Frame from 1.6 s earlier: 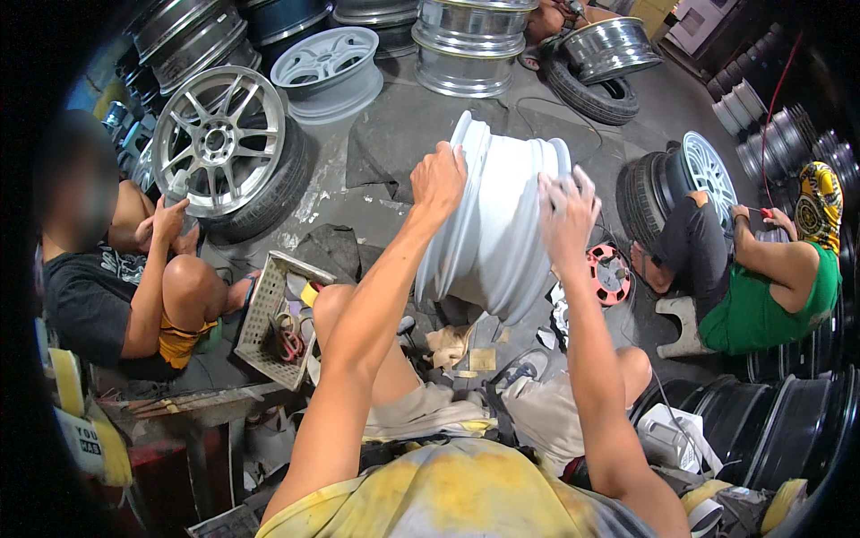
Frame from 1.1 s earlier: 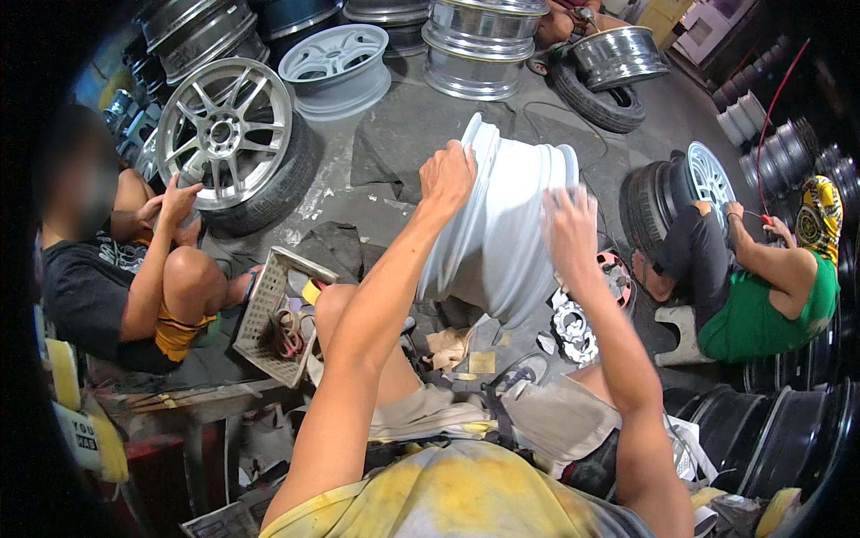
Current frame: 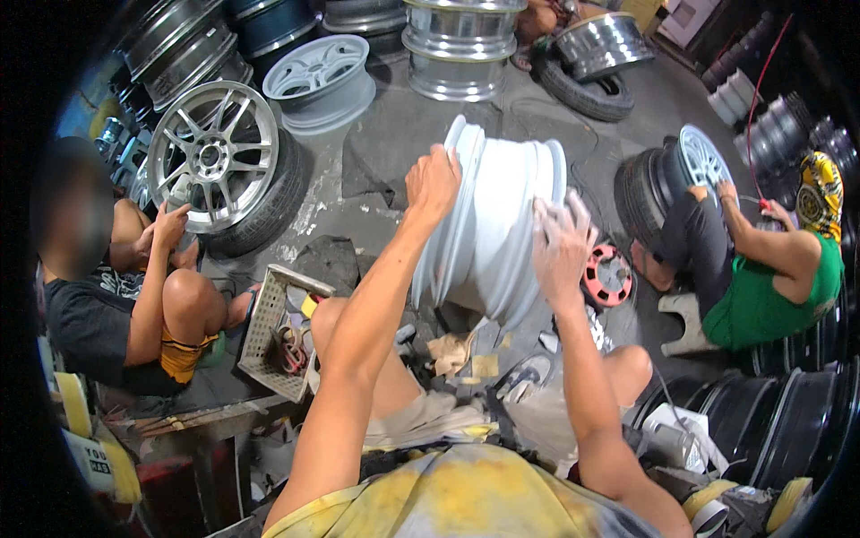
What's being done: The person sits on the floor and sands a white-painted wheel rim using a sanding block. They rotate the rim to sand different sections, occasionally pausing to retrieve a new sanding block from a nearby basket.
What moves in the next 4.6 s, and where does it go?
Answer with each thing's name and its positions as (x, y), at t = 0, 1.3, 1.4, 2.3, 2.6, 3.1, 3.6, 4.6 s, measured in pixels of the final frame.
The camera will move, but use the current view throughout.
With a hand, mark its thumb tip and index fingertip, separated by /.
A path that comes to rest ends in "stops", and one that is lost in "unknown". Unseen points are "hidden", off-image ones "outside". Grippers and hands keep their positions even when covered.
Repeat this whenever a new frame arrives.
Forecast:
worn gray sanding pad: hidden (543, 219) (543, 217) (552, 189) (555, 180) (552, 217) (547, 260) (557, 274)
left hand: (453, 147)/(440, 158) (454, 148)/(442, 159) (457, 150)/(444, 161) (455, 144)/(444, 155) (457, 151)/(444, 163) (442, 162)/(430, 175) (439, 160)/(427, 172) (433, 134)/(418, 151)
right hand: (539, 220)/(539, 208) (527, 221)/(531, 206) (531, 210)/(535, 195) (529, 199)/(533, 187) (544, 174)/(546, 168) (527, 237)/(528, 225) (525, 271)/(524, 260) (546, 258)/(556, 266)

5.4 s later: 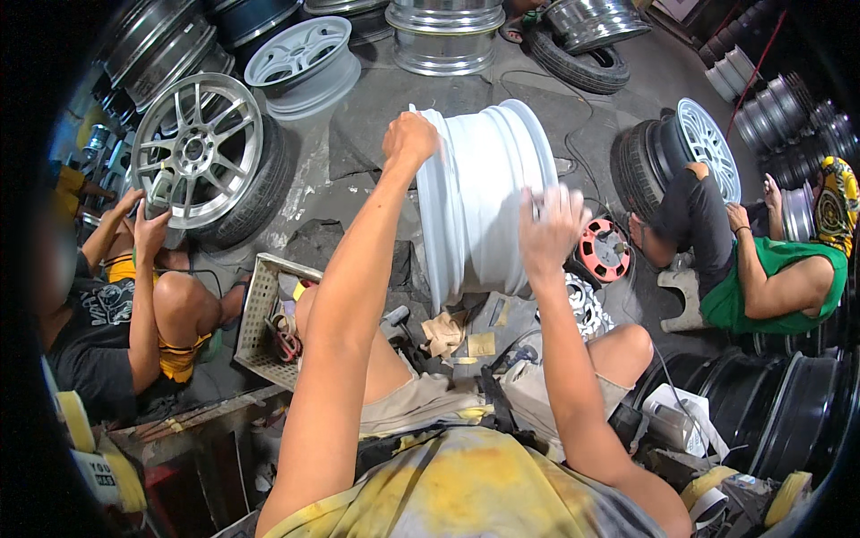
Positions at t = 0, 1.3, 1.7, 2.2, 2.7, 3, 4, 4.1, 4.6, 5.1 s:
white-painted wheel rim: (484, 202) (483, 206) (482, 200) (483, 202) (487, 205) (492, 208) (400, 169) (402, 169) (396, 169) (387, 163)
worn gray sanding pad: (537, 210) (547, 174) (589, 278) hidden hidden hidden hidden hidden hidden hidden
left hand: (421, 112)/(414, 125) (423, 114)/(416, 125) (416, 107)/(403, 112) (416, 105)/(402, 112) (421, 112)/(406, 123) (430, 114)/(414, 121) (357, 73)/(343, 81) (359, 75)/(347, 85) (353, 75)/(343, 84) (348, 69)/(330, 76)
right hand: (527, 191)/(541, 202) (525, 168)/(547, 177) (569, 263)/(585, 275) (514, 323)/(528, 321) (527, 194)/(565, 169) (535, 188)/(567, 158) (541, 426)/(539, 423) (540, 441)/(541, 438) (537, 422)/(555, 409) (534, 399)/(534, 400)

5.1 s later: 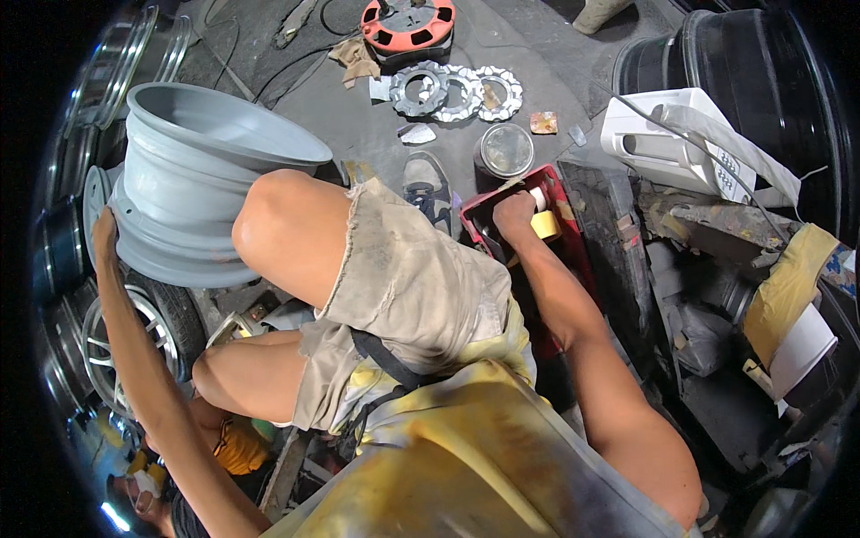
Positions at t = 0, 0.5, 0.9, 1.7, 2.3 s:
yellow masking tape roll: (543, 225) (522, 257) (559, 251) stops
right hand: (503, 214)/(506, 214) (534, 253)/(541, 242) (501, 258)/(509, 238) (533, 254)/(544, 240) (512, 235)/(520, 237)

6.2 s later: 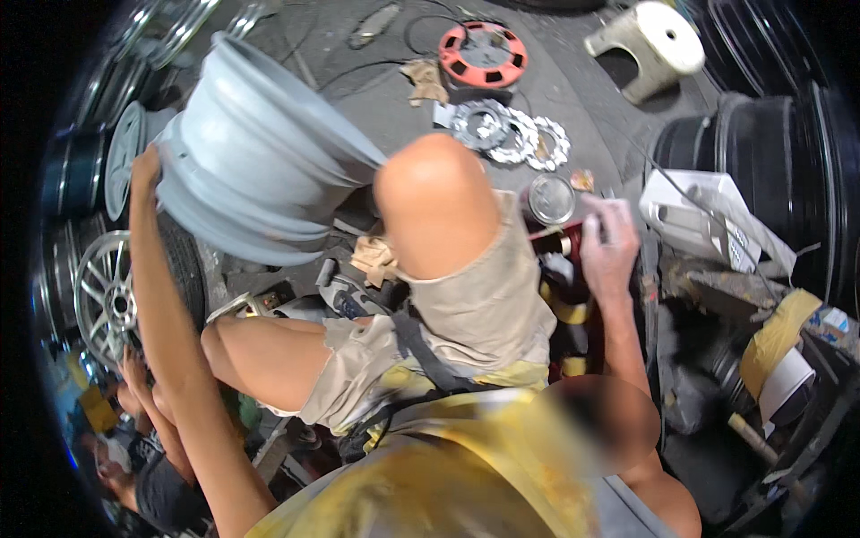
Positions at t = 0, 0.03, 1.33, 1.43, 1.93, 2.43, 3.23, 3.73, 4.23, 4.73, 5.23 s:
white-painted wheel rim: (262, 155) (250, 166) (276, 126) (272, 129) (268, 129) (270, 130) (269, 132) (266, 132) (266, 133) (272, 129) (272, 128)
left hand: (151, 140)/(151, 156) (152, 141)/(153, 157) (272, 364)/(284, 367) (306, 376)/(309, 378) (308, 340)/(300, 340) (300, 345)/(299, 343) (323, 360)/(311, 345) (305, 366)/(297, 363) (316, 361)/(308, 358) (312, 355)/(301, 343) (309, 352)/(308, 352)
right hand: (596, 216)/(590, 198) (598, 197)/(592, 178) (245, 35)/(297, 10) (243, 37)/(295, 11) (247, 36)/(291, 12) (249, 35)/(294, 9) (251, 36)/(294, 14) (248, 40)/(297, 15) (251, 38)/(295, 14) (255, 36)/(305, 12) (259, 32)/(302, 11)

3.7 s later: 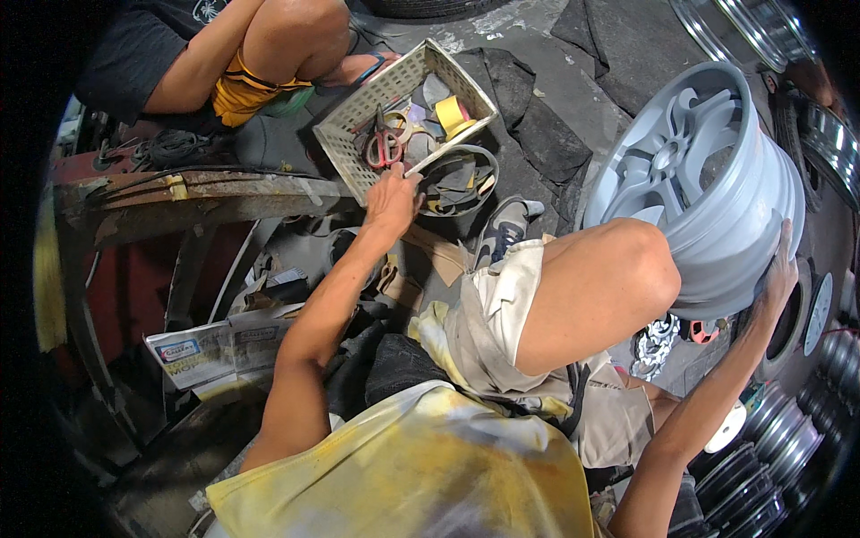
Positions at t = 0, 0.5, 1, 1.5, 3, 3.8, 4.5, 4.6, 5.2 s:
white-painted wheel rim: (701, 186) (701, 185) (701, 188) (702, 188) (704, 188) (704, 189) (702, 225) (704, 220) (733, 246)
brown and black sanding pad: hidden hidden hidden hidden (437, 185) (424, 166) (822, 262) (794, 218) (780, 229)
left hand: (414, 193)/(414, 181) (426, 209)/(428, 197) (432, 203)/(442, 184) (427, 191)/(424, 188) (448, 185)/(439, 187) (432, 167)/(444, 165) (812, 236)/(826, 247) (795, 214)/(805, 225) (779, 209)/(779, 211)
right hand: (786, 222)/(778, 232) (785, 223)/(779, 231) (786, 226)/(778, 236) (786, 227)/(779, 234) (784, 226)/(776, 234) (781, 228)/(771, 235) (750, 253)/(740, 256) (748, 257)/(738, 257) (769, 235)/(804, 225)

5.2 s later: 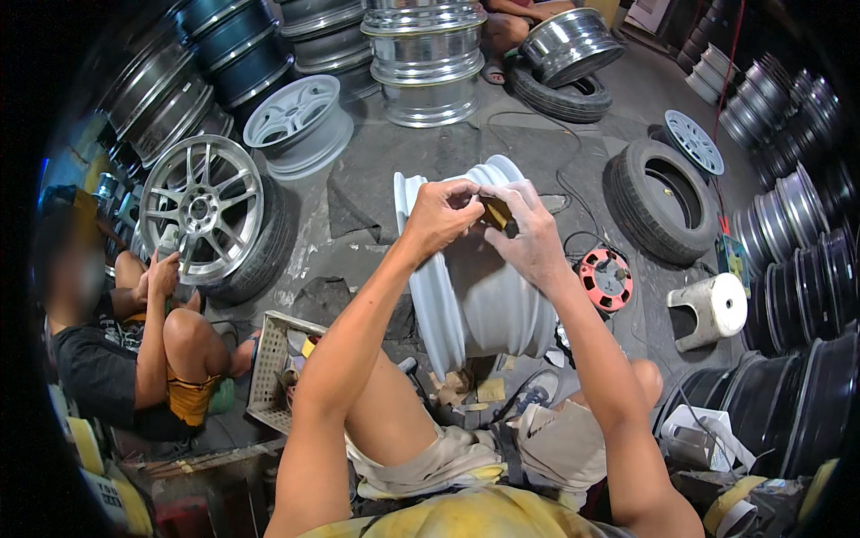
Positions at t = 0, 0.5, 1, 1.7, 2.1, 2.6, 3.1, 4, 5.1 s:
white-painted wheel rim: (478, 269) (478, 269) (479, 269) (468, 262) (471, 267) (470, 262) (460, 258) (449, 249) (465, 258)
brown and black sanding pad: (494, 213) (505, 201) (517, 188) (512, 246) (510, 263) (496, 224) (495, 262) (485, 221) (496, 227)
left hand: (480, 204)/(488, 201) (490, 194)/(492, 198) (421, 165)/(406, 168) (405, 174)/(397, 179) (410, 169)/(402, 173) (410, 168)/(403, 170) (402, 167)/(393, 168) (398, 161)/(389, 164) (410, 161)/(400, 165)
right hand: (491, 229)/(499, 185) (505, 200)/(503, 196) (525, 201)/(523, 192) (513, 266)/(512, 246) (516, 273)/(510, 249) (508, 253)/(502, 228) (501, 278)/(500, 257) (486, 258)/(487, 232) (505, 252)/(500, 229)

